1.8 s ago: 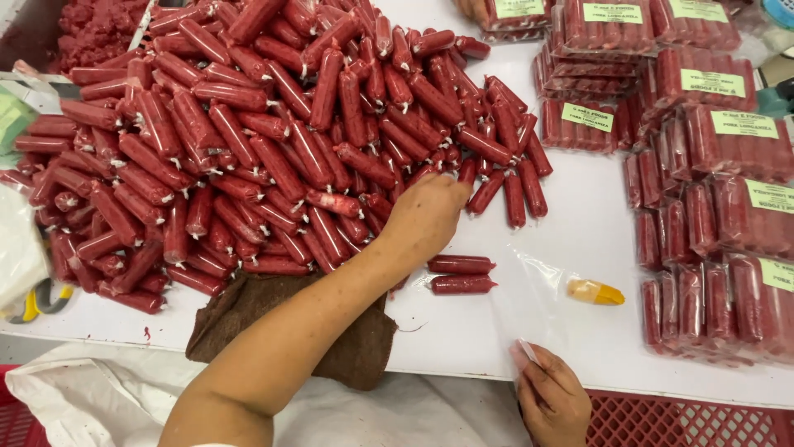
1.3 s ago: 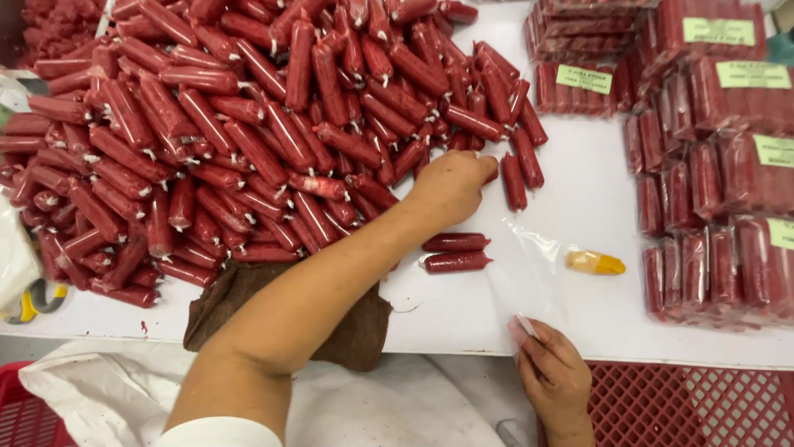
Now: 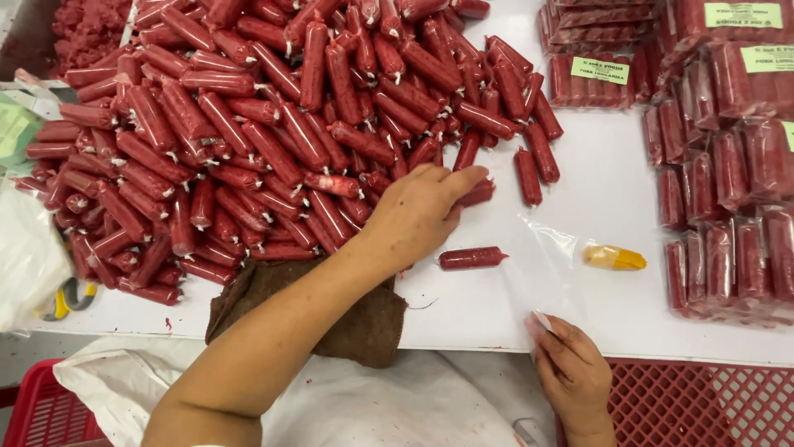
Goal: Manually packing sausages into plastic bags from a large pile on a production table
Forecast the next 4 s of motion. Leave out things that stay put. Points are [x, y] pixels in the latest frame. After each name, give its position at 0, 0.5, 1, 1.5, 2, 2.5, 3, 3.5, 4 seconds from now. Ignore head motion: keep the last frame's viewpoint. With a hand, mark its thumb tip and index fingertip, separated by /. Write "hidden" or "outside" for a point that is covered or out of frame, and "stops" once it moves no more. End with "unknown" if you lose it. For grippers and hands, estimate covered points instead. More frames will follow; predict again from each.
clear plastic bag: [546, 271] [545, 273] [541, 273] [545, 273] [548, 268] [546, 269] [544, 256] [546, 277] [553, 287]
red sausage: [471, 258] [485, 259] [469, 266] [480, 264] [478, 274] stops
red sausage: [473, 196] [459, 210] stops
red sausage: [528, 176] [528, 176] [528, 176] [528, 176] [539, 184] [462, 219] [477, 234] hidden hidden
red sausage: [410, 247] [410, 247] [425, 236] [475, 249] [482, 256] stops
left hand: [450, 211]/[484, 177] [484, 268]/[487, 241] [436, 240]/[446, 201] [459, 280]/[478, 254] [531, 188]/[539, 187] [452, 235]/[461, 216] [611, 270]/[624, 266] [511, 230]/[513, 236] [493, 240]/[507, 251]
right hand: [540, 339]/[536, 323] [539, 340]/[532, 324] [542, 346]/[521, 329] [540, 345]/[525, 324] [541, 340]/[529, 321] [541, 339]/[526, 321] [537, 343]/[518, 328] stops

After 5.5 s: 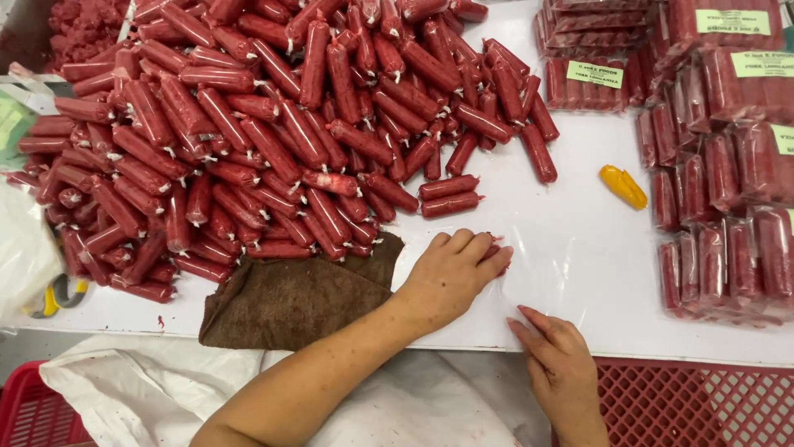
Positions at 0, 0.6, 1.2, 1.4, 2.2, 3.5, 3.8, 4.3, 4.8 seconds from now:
clear plastic bag: [546, 271] [560, 277] [543, 272] [545, 273] [628, 234] [525, 290] [527, 269] [520, 269] [511, 257]
red sausage: [538, 153] [555, 139] [474, 227] [479, 229] hidden hidden hidden hidden hidden
left hand: [490, 267]/[505, 250] [581, 170]/[563, 136] [466, 233]/[480, 212] [466, 243]/[491, 216] [451, 375]/[505, 318] [492, 318]/[506, 276] [474, 333]/[513, 267] [484, 280]/[501, 241] [508, 277]/[515, 263]
right hand: [534, 343]/[513, 321] [538, 338]/[527, 320] [528, 339]/[520, 321] [528, 338]/[518, 324] [603, 333]/[594, 268] [492, 340]/[498, 265] [479, 341]/[487, 263] [467, 339]/[423, 304] [563, 276]/[566, 256]

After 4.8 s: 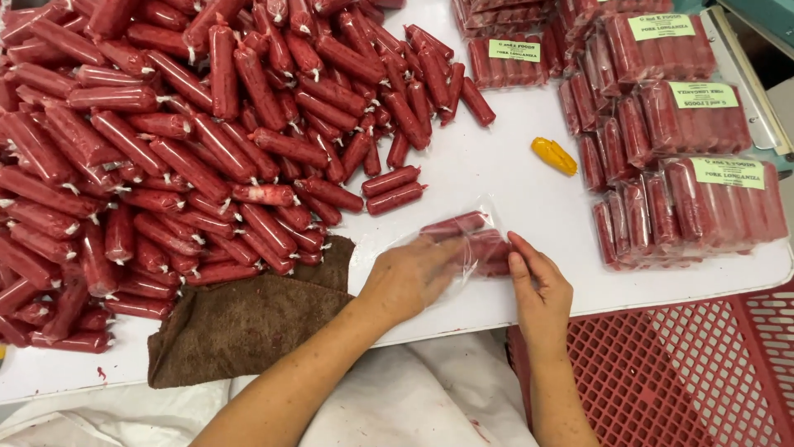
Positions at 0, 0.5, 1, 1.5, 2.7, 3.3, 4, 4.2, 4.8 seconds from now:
clear plastic bag: [459, 246] [454, 247] [449, 254] [451, 257] [461, 256] [472, 244] [463, 251] [469, 249] [462, 266]
left hand: [458, 267]/[464, 251] [431, 278]/[459, 259] [420, 281]/[436, 272] [425, 290]/[447, 269] [442, 279]/[439, 271] [452, 259]/[453, 261] [369, 328]/[384, 315] [432, 287]/[416, 231] [416, 318]/[400, 286]
right hand: [510, 256]/[510, 236] [485, 260]/[489, 238] [490, 264]/[497, 215] [476, 123]/[490, 88] [515, 243]/[494, 210] [519, 206]/[501, 173] [489, 312]/[517, 264] [442, 299]/[449, 243] [441, 318]/[461, 278]

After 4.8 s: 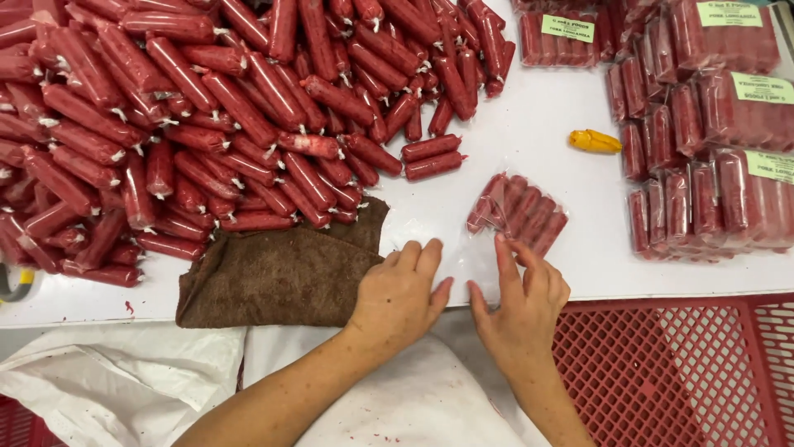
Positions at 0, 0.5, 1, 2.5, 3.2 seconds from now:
clear plastic bag: [506, 226] [506, 227] [500, 224] [506, 238] [513, 243]
left hand: [448, 276]/[437, 244] [449, 266]/[441, 272] [436, 261]/[450, 246] [440, 235]/[427, 195] [524, 219]/[494, 169]
right hand: [474, 279]/[502, 239] [470, 242]/[477, 221] [510, 279]/[527, 257] [533, 229]/[538, 197] [494, 285]/[565, 219]

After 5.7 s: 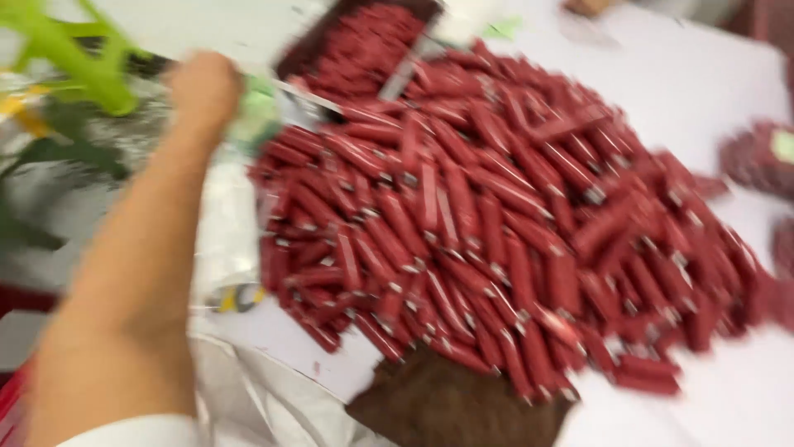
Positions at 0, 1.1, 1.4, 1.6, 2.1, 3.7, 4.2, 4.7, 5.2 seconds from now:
left hand: [221, 77]/[220, 83] outside outside outside outside outside outside outside outside

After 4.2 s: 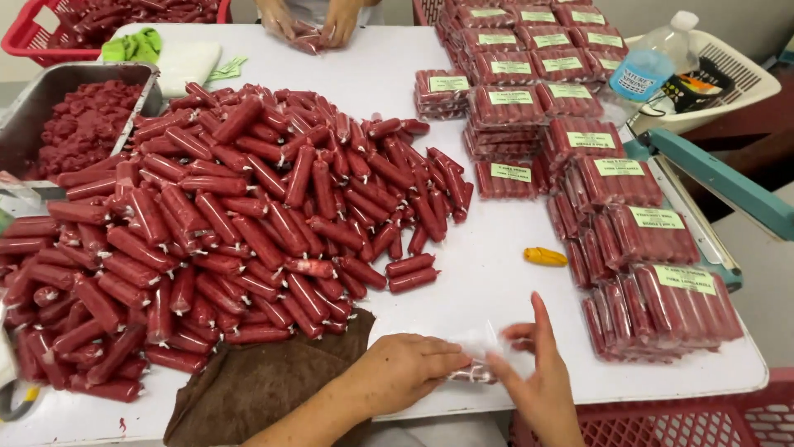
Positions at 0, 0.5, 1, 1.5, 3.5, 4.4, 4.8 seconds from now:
clear plastic bag: [471, 360] [484, 329] [536, 160] [536, 164] hidden [519, 183] [519, 183]
light green paper label: hidden [488, 334] [541, 149] [536, 154] hidden [520, 174] [520, 174]
clear plastic bag: hidden hidden hidden hidden outside [558, 374] [512, 335]
left hand: [442, 381]/[469, 360] [462, 347]/[461, 324] [517, 159]/[513, 163] [511, 162]/[487, 158] [1, 405]/[9, 397] [525, 368]/[528, 370] [469, 306]/[460, 275]
right hand: [485, 367]/[527, 300] [504, 340]/[541, 297] [516, 333]/[537, 302] [516, 334]/[527, 309] unknown

